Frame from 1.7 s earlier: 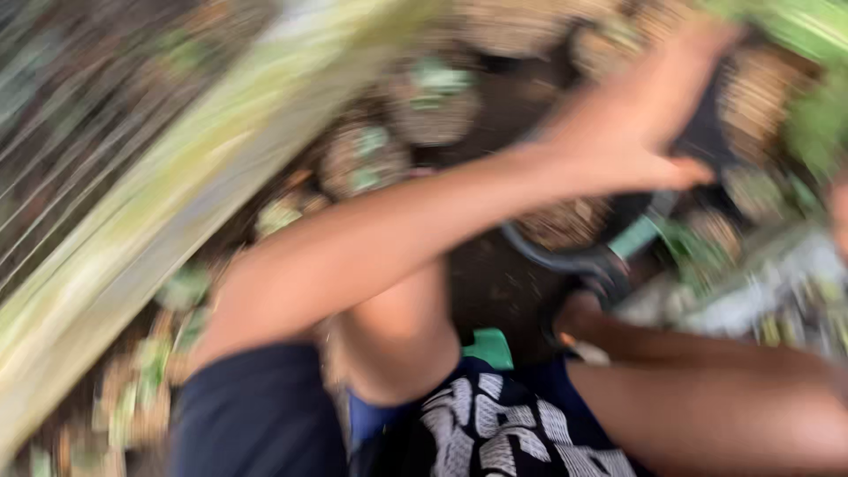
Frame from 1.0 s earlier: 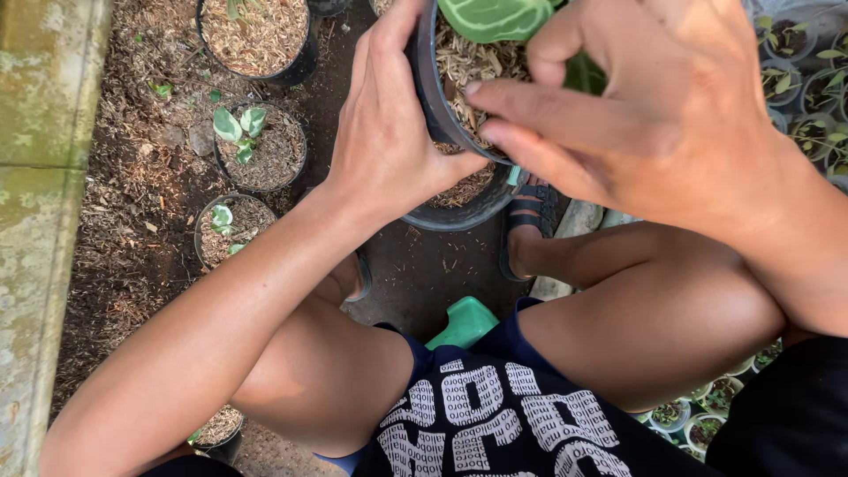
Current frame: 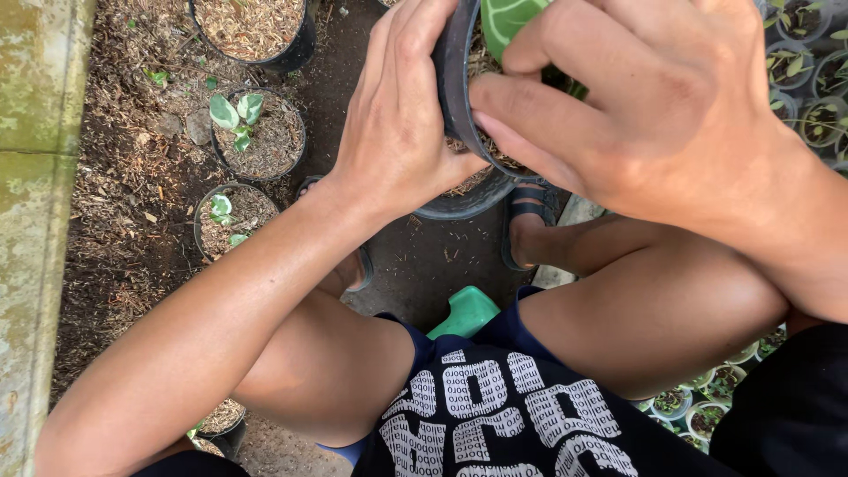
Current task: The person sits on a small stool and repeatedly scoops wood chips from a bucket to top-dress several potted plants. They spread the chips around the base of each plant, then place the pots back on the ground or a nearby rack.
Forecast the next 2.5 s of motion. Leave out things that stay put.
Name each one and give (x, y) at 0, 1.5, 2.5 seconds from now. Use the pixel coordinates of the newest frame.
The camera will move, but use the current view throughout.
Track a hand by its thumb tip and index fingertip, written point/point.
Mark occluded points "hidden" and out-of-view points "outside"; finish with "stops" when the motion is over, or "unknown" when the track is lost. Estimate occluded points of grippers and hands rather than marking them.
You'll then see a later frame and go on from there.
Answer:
left hand: (484, 135)/(439, 3) (485, 143)/(411, 7) (488, 141)/(432, 1)
right hand: (524, 107)/(519, 94) (551, 144)/(534, 121) (526, 117)/(504, 97)

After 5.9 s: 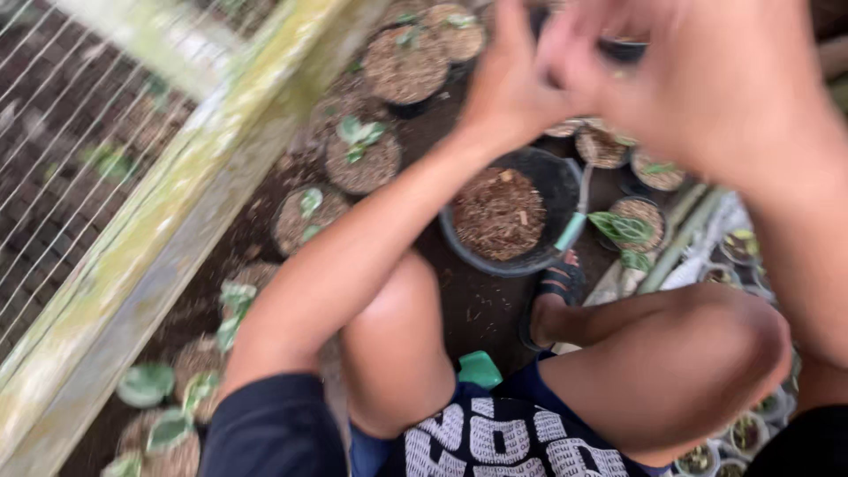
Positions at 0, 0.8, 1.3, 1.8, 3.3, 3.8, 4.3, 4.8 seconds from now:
black pot with white-veined heart-shaped leaves: (603, 20) (634, 47) (626, 144) (617, 183) (565, 166) (596, 200) (593, 208) (584, 197)
left hand: (600, 92)/outside (628, 148)/outside (582, 231)/(614, 113) (560, 247)/(609, 110) (496, 244)/(555, 155) (524, 261)/(590, 131) (524, 260)/(593, 144) (513, 253)/(580, 127)
right hand: (551, 67)/(550, 14) (754, 152)/(757, 130) (772, 148)/(777, 123) (719, 183)/(732, 151) (721, 186)/(731, 177) (689, 198)/(691, 176) (683, 216)/(694, 189) (694, 195)/(714, 175)

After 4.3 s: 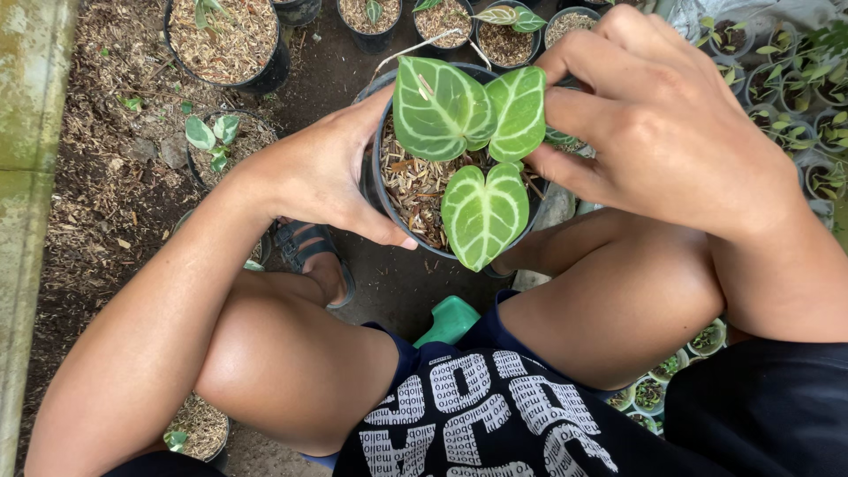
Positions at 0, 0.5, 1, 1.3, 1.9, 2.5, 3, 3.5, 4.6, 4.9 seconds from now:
black pot with white-veined heart-shaped leaves: (457, 162) (445, 150) (421, 129) (427, 131) (416, 123) (425, 140) (423, 131) (425, 132) (390, 68) (395, 75)
left hand: (401, 246)/(434, 81) (389, 241)/(412, 64) (372, 223)/(370, 33) (373, 221)/(388, 39) (375, 221)/(370, 23) (375, 215)/(376, 38) (380, 204)/(384, 48) (388, 201)/(398, 45) (381, 190)/(369, 34) (378, 197)/(384, 50)
right hand: (548, 147)/(547, 115) (545, 126)/(556, 97) (532, 147)/(532, 81) (521, 146)/(512, 101) (566, 134)/(571, 117) (520, 146)/(528, 117) (507, 149)/(521, 123) (508, 148)/(521, 120) (525, 112)/(536, 86) (565, 65)/(549, 56)

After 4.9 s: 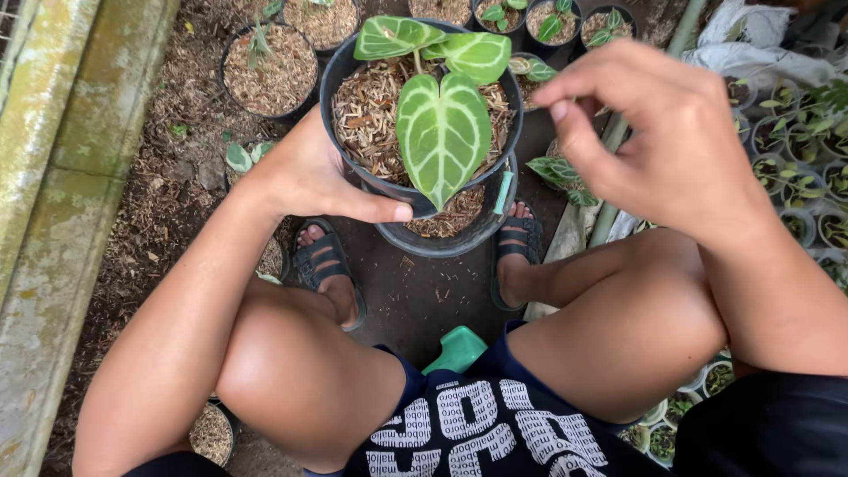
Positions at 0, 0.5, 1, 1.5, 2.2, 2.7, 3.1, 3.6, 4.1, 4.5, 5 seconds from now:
black pot with white-veined heart-shaped leaves: (421, 113) (444, 158) (452, 177) (450, 146) (489, 136) (487, 140) (485, 137) (474, 113) (466, 56) (487, 6) (501, 8)
left hand: (400, 218)/(413, 92) (400, 248)/(431, 121) (416, 245)/(444, 119) (421, 219)/(405, 61) (454, 207)/(436, 71) (446, 209)/(434, 80) (449, 207)/(436, 74) (443, 190)/(408, 44) (460, 154)/outside (432, 130)/outside outside
right hand: (570, 109)/(556, 101) (543, 145)/(528, 114) (520, 156)/(527, 139) (574, 128)/(567, 119) (500, 174)/(486, 150) (491, 197)/(480, 177) (484, 216)/(459, 186) (530, 170)/(527, 152) (556, 66)/(536, 24) (598, 35)/(569, 1) (603, 33)/outside

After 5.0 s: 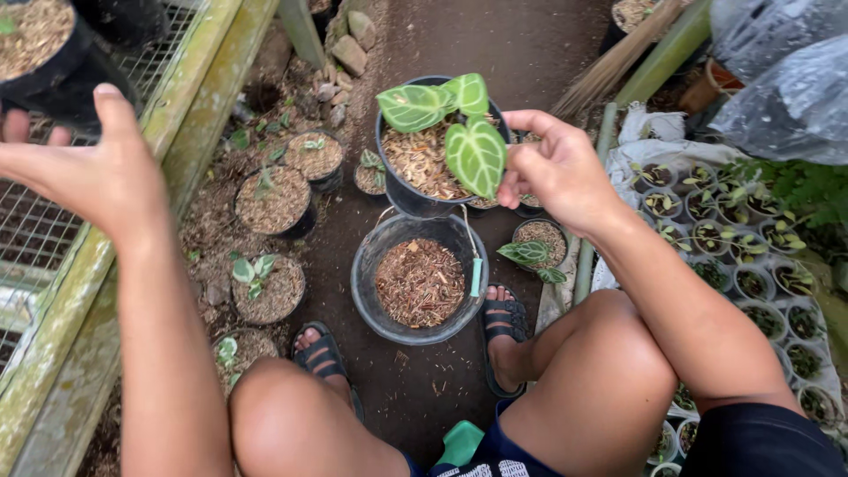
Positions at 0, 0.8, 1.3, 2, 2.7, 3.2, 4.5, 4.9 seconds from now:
black pot with white-veined heart-shaped leaves: (440, 146) (443, 147) (449, 142) (428, 159) (448, 233) (446, 273) (475, 272) (468, 263)
black pot with wood chips and small seedling: (50, 60) (104, 87) hidden hidden hidden hidden hidden hidden
left hand: (113, 113)/outside (112, 75)/(116, 78) unknown
right hand: (513, 154)/(494, 127) (518, 156)/(502, 125) (518, 155)/(508, 124) (513, 172)/(503, 130) (504, 196)/(500, 176) (490, 229)/(471, 206) (489, 221)/(482, 206) (485, 215)/(482, 201)

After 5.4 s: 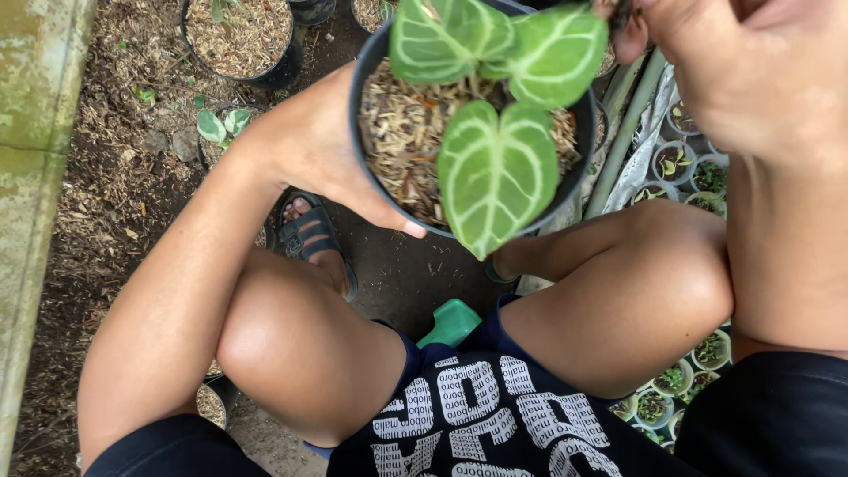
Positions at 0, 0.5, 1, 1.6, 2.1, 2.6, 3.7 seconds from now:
black pot with white-veined heart-shaped leaves: (472, 119) (442, 135) (485, 168) (474, 156) (451, 151) stops
left hand: (404, 232)/(448, 61) (374, 244)/(425, 144) (416, 249)/(470, 115) (412, 245)/(460, 106) (390, 244)/(436, 104) (378, 242)/(433, 102) (390, 241)/(440, 104)
right hand: (653, 9)/(631, 23) (590, 107)/(579, 87) (558, 127)/(564, 116) (584, 113)/(584, 96) (589, 133)/(580, 116) (564, 122)/(551, 90) (575, 116)/(585, 97)

